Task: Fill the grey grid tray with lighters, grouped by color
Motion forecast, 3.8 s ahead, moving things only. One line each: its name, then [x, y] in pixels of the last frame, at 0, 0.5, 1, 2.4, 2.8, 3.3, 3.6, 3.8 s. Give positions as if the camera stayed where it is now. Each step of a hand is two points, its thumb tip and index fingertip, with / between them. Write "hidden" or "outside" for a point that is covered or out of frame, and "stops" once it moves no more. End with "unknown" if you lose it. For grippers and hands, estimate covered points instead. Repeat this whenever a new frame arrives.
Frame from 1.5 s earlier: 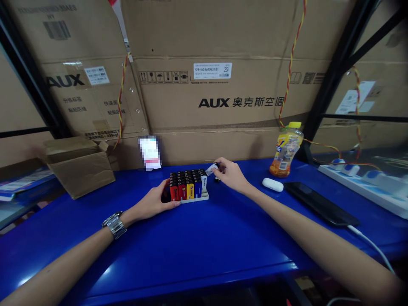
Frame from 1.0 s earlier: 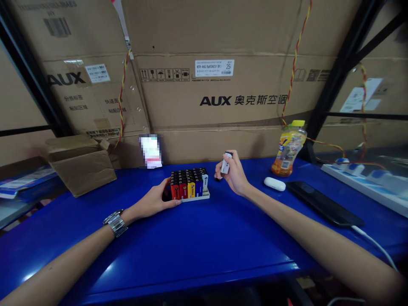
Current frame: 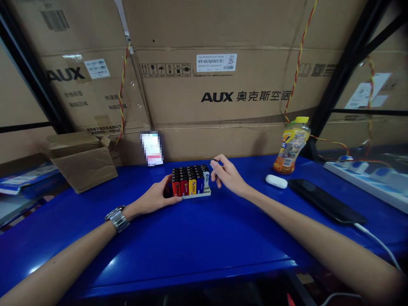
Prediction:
white lighter: [215, 169] [208, 176] hidden hidden hidden hidden hidden hidden
white lighter: [220, 174] [220, 174] [220, 174] [222, 173] [216, 171] [209, 179] [208, 183] [208, 183]
left hand: [181, 198]/[180, 174] [182, 198]/[180, 174] [181, 198]/[179, 175] [181, 196]/[179, 174] [182, 196]/[179, 174] [181, 196]/[179, 173] [182, 197]/[179, 172] [179, 188]/[173, 165]
right hand: [211, 163]/[212, 167] [207, 173]/[206, 171] [231, 175]/[217, 169] [222, 163]/[223, 175] [213, 162]/[213, 168] [210, 173]/[209, 172] [212, 171]/[211, 169] [214, 168]/[213, 168]

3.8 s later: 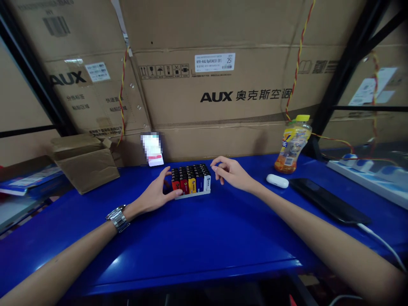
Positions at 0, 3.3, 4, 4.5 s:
grey grid tray of colored lighters: [191, 181] [210, 172] [205, 172] [209, 170]
left hand: [178, 188]/[172, 165] [200, 164]/[203, 168] [195, 160]/[196, 166] [197, 160]/[201, 166]
right hand: [213, 168]/[212, 168] [199, 159]/[201, 157] [193, 157]/[198, 156] [200, 154]/[200, 157]

